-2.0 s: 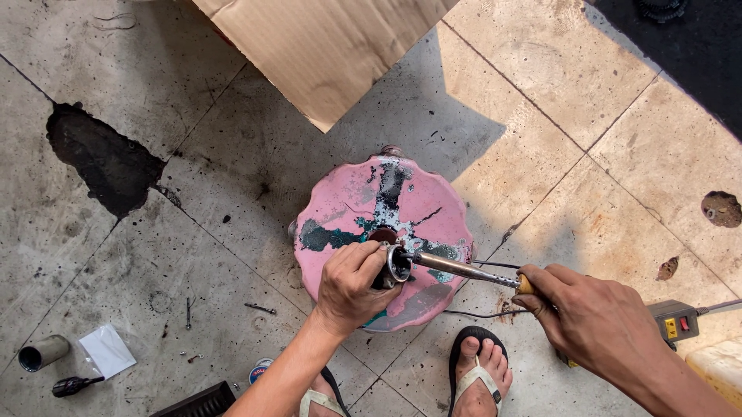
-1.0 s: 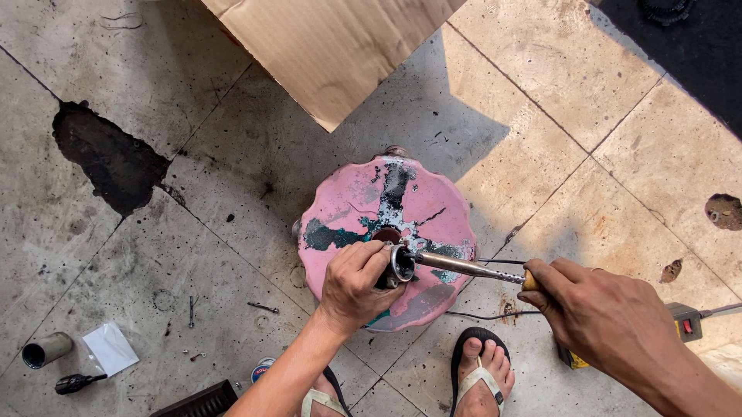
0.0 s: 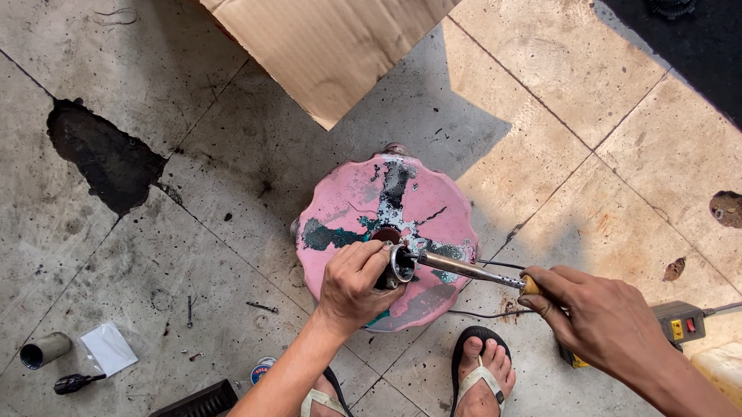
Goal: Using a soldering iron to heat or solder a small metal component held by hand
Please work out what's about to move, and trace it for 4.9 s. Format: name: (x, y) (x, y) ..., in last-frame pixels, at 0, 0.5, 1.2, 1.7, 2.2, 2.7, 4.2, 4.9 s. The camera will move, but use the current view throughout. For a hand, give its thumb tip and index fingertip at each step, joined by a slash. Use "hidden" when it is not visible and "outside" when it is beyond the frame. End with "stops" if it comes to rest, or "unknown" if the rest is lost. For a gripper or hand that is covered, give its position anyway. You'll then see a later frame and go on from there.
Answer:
soldering iron with yellow handle: (507, 281) (504, 303) (511, 313) (505, 314) (505, 311) (498, 287) (497, 277) (496, 270)
small cylindrical metal motor housing: (398, 265) (397, 269) (406, 265) (404, 266) (402, 264) (398, 255) (401, 248) (399, 247)
left hand: (400, 274)/(391, 251) (403, 275)/(390, 253) (412, 272)/(393, 248) (408, 273)/(394, 248) (413, 278)/(392, 248) (406, 266)/(391, 238) (402, 263)/(395, 227) (403, 263)/(393, 226)
right hand: (530, 301)/(533, 280) (528, 326)/(526, 297) (540, 345)/(534, 298) (530, 343)/(529, 301) (537, 339)/(537, 295) (521, 317)/(545, 306) (526, 315)/(531, 289) (514, 294)/(527, 280)

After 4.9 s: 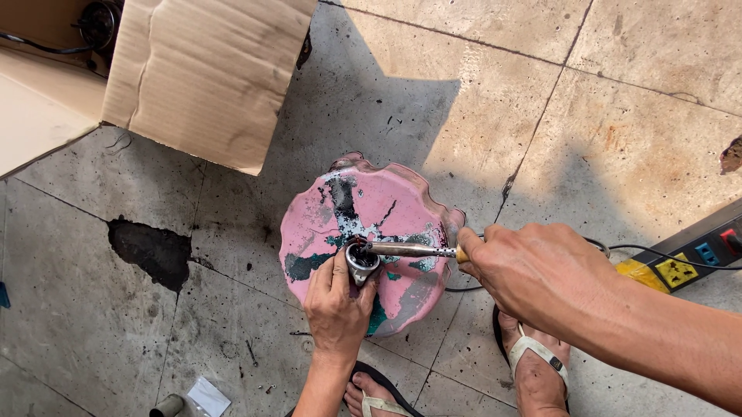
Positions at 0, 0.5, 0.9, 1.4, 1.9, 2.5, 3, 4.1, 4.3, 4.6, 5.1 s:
soldering iron with yellow handle: (446, 251) (448, 254) (449, 253) (450, 253) (451, 253) (480, 257) (471, 257) (462, 258) (463, 258) (467, 267) (470, 282)
left hand: (374, 272)/(346, 245) (372, 274)/(343, 246) (372, 274)/(342, 247) (372, 275)/(344, 247) (372, 275)/(343, 247) (372, 275)/(341, 248) (372, 274)/(340, 250) (372, 273)/(342, 250) (373, 274)/(341, 251) (375, 280)/(343, 252) (374, 293)/(351, 256)
right hand: (471, 270)/(488, 249) (469, 271)/(485, 246) (468, 266)/(497, 263) (469, 268)/(497, 260) (469, 270)/(493, 257) (513, 275)/(510, 241) (501, 275)/(498, 238) (490, 279)/(499, 252) (489, 275)/(498, 247) (519, 282)/(481, 247) (532, 297)/(481, 260)

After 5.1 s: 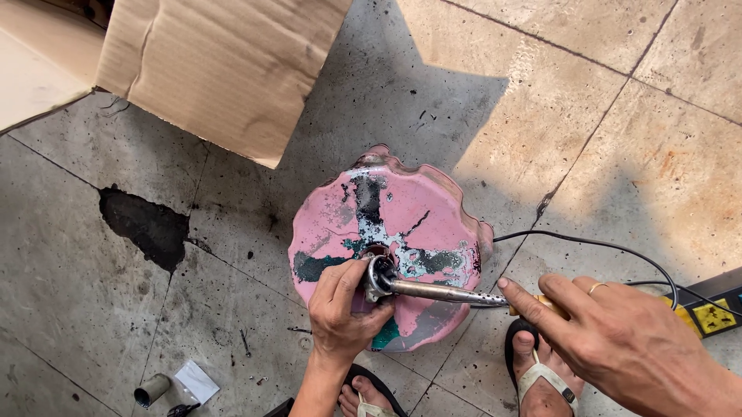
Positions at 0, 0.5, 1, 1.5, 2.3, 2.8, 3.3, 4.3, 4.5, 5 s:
right hand: (559, 326)/(509, 281) (557, 315)/(510, 274) (554, 327)/(509, 277) (555, 324)/(509, 273) (547, 331)/(511, 274) (539, 334)/(512, 276) (551, 329)/(511, 275) (544, 333)/(514, 277) stops

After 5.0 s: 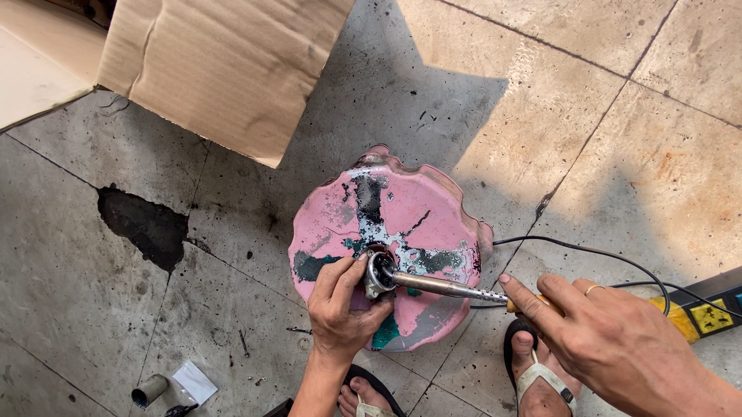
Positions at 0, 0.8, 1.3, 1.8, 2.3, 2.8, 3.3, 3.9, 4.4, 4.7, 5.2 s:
soldering iron with yellow handle: (494, 298) (494, 301) (500, 302) (502, 300) (494, 301) (498, 302) (493, 294) (493, 286) (492, 294) (494, 320) (472, 345)
small cylindrical metal motor housing: (380, 275) (380, 276) (379, 276) (381, 275) (380, 277) (380, 278) (378, 277) (378, 276) (375, 283) (377, 304) (365, 323)
left hand: (385, 293)/(365, 258) (384, 294)/(365, 258) (385, 295)/(364, 258) (386, 294)/(365, 258) (385, 296)/(365, 260) (388, 295)/(365, 261) (384, 296)/(364, 259) (383, 295)/(363, 260) (380, 296)/(362, 265) (378, 320)/(368, 281) (356, 348)/(365, 303)
right hand: (543, 332)/(512, 278) (541, 335)/(510, 282) (558, 333)/(515, 284) (552, 337)/(521, 281) (555, 317)/(511, 281) (565, 325)/(514, 283) (553, 318)/(509, 272) (560, 305)/(507, 263) (544, 318)/(505, 272) (529, 342)/(509, 300) (502, 360)/(484, 328)

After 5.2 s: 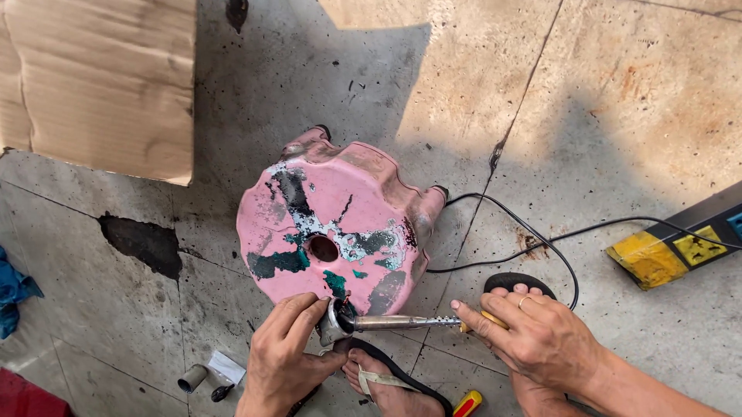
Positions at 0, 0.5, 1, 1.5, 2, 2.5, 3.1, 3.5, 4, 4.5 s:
right hand: (484, 331)/(457, 303) (481, 335)/(459, 304) (484, 339)/(459, 306) (476, 341)/(456, 310) (504, 352)/(458, 306) (490, 341)/(453, 308) (502, 358)/(459, 311) (480, 346)/(457, 312) stops

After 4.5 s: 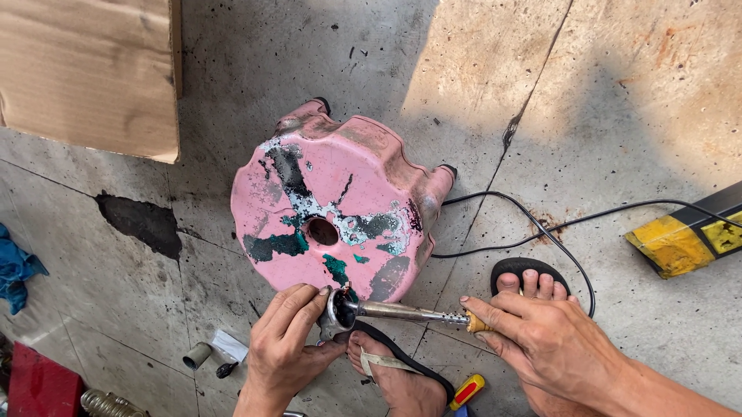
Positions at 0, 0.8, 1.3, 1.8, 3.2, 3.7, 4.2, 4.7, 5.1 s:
soldering iron with yellow handle: (454, 319) (454, 324) (452, 331) (467, 333) (475, 334) (520, 295) (522, 304) (543, 283) (510, 279)
small cylindrical metal motor housing: (337, 314) (338, 318) (339, 317) (341, 319) (342, 318) (346, 313) (349, 306) (342, 291) (350, 285)
left hand: (342, 329)/(327, 292) (347, 332)/(329, 297) (346, 330)/(329, 298) (346, 331)/(331, 296) (340, 336)/(331, 297) (346, 334)/(335, 292) (361, 309)/(333, 288) (361, 294)/(320, 272) (367, 289)/(328, 264)
right hand: (490, 337)/(466, 302) (512, 339)/(468, 304) (511, 341)/(465, 311) (524, 349)/(481, 312) (526, 370)/(494, 306) (564, 323)/(542, 279) (543, 327)/(534, 294) (581, 322)/(559, 269) (554, 310)/(520, 256)

